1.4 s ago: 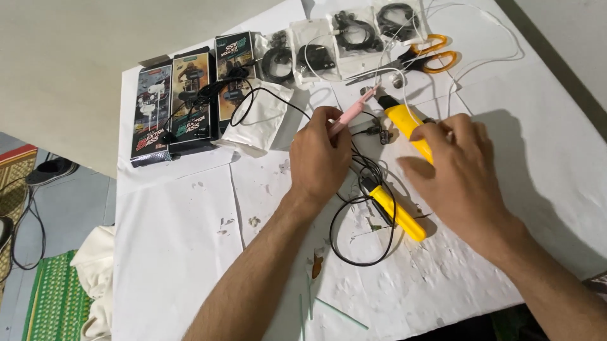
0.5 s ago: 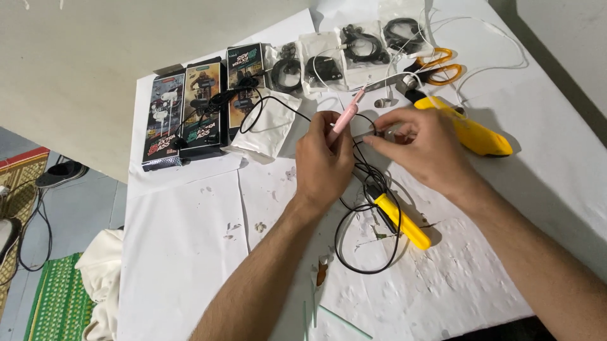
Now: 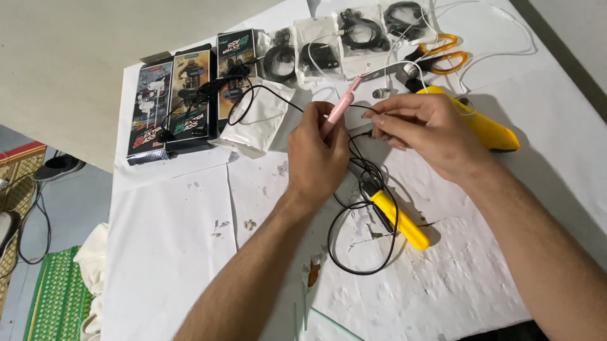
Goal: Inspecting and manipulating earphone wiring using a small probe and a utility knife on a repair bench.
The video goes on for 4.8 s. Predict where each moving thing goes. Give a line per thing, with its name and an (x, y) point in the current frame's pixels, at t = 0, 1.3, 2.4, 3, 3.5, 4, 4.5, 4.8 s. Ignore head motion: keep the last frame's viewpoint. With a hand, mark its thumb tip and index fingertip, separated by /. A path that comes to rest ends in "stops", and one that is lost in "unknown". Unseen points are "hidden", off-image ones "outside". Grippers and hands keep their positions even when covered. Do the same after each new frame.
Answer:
pink pen-style utility knife: (339, 110) (351, 105) (361, 113) (363, 116) (360, 117) (362, 118) (361, 117) (356, 114)
left hand: (336, 123)/(335, 117) (351, 108)/(355, 105) (359, 115)/(362, 120) (362, 119)/(365, 119) stops
right hand: (375, 120)/(368, 114) (384, 108)/(379, 94) (389, 108)/(386, 86) (393, 101)/(390, 87) (389, 108)/(377, 99) (389, 107)/(383, 99) stops

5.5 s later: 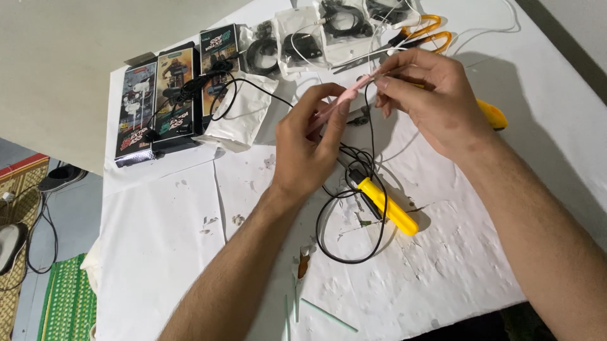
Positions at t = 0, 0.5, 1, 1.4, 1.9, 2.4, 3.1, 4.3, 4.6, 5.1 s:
pink pen-style utility knife: (344, 99) (336, 100) (367, 120) (367, 119) (368, 123) (369, 125) (370, 125) (371, 116) (373, 119) (351, 101)
left hand: (348, 103)/(348, 99) (359, 114)/(345, 109) (365, 120)/(366, 117) (365, 120)/(365, 117) (366, 123)/(367, 120) (370, 125)/(369, 124) (372, 126)/(371, 123) (368, 125)/(367, 112) (370, 127)/(368, 114) (341, 108)/(346, 104)
right hand: (377, 83)/(379, 75) (379, 70)/(377, 88) (384, 61)/(384, 93) (385, 59)/(388, 95) (393, 53)/(395, 90) (391, 53)/(394, 90) (395, 49)/(395, 87) (395, 54)/(390, 86) (398, 51)/(389, 86) (395, 60)/(373, 65)

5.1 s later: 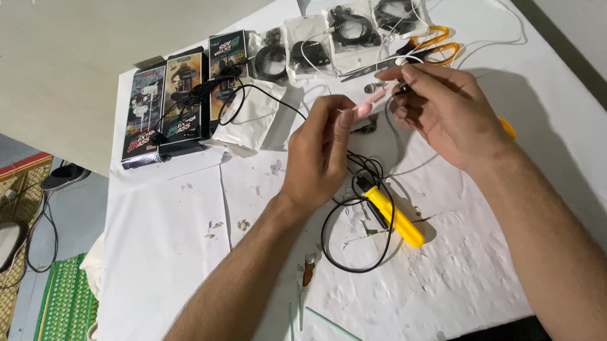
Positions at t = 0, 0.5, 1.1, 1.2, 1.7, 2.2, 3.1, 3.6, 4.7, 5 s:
pink pen-style utility knife: (360, 111) (358, 112) (352, 118) (354, 112) (357, 108) (367, 113) (379, 112) (383, 114) (360, 110) (360, 110)
left hand: (351, 118)/(355, 114) (373, 131)/(367, 115) (380, 139)/(377, 131) (369, 129)/(367, 121) (355, 117)/(361, 102) (366, 123)/(371, 102) (372, 130)/(372, 102) (374, 130)/(374, 103) (360, 114)/(359, 94) (394, 137)/(366, 140)
right hand: (404, 71)/(382, 75) (395, 88)/(382, 63) (389, 102)/(374, 96) (390, 101)/(374, 98) (384, 104)/(373, 99) (394, 96)/(390, 87) (385, 94)/(387, 89) (384, 94)/(391, 92) (386, 92)/(390, 89) (385, 92)/(387, 84)

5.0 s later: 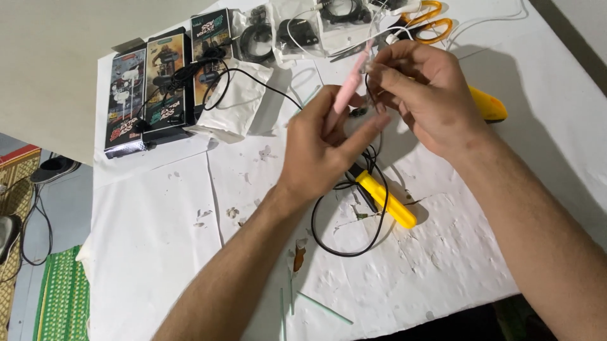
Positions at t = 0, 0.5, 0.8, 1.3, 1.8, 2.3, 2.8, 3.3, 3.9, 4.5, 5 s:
pink pen-style utility knife: (347, 91) (346, 100) (339, 121) (428, 52) (390, 62) (380, 82) (384, 81) (389, 74) (382, 90) (378, 95) (379, 97)
left hand: (382, 119)/(354, 122) (359, 107)/(348, 120) (351, 120)/(354, 115) (366, 110)/(358, 120) (365, 111)/(364, 74) (370, 114)/(360, 53) (339, 85)/(343, 68) (343, 90)/(351, 95) (328, 82)/(345, 92) stops
right hand: (374, 72)/(377, 63) (363, 89)/(352, 73) (356, 122)/(339, 98) (414, 43)/(421, 45) (370, 79)/(383, 93) (356, 109)/(358, 107) (358, 101)/(357, 99) (366, 88)/(367, 96) (365, 98)/(367, 92) (360, 101)/(362, 91) (360, 106)/(364, 85)

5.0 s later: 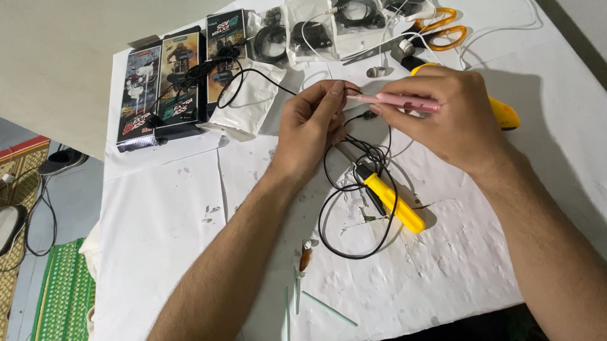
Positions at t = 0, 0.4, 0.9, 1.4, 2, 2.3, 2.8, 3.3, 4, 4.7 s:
pink pen-style utility knife: (394, 100) (394, 102) (394, 105) (396, 106) (395, 102) (385, 84) (383, 96) (386, 107) (388, 109) (395, 77)
left hand: (340, 86)/(357, 96) (339, 85)/(357, 94) (339, 85)/(357, 93) (336, 83)/(355, 93) (336, 82)/(353, 89) (335, 82)/(354, 89) (350, 88)/(356, 97) (350, 88)/(351, 95) (355, 93)/(352, 97) (342, 83)/(343, 95)
right hand: (374, 110)/(379, 88) (372, 111)/(378, 92) (374, 110)/(380, 95) (374, 113)/(378, 93) (375, 107)/(376, 91) (381, 90)/(386, 88) (382, 98)/(381, 90) (383, 92)/(399, 127) (385, 88)/(409, 129) (387, 86)/(389, 100)

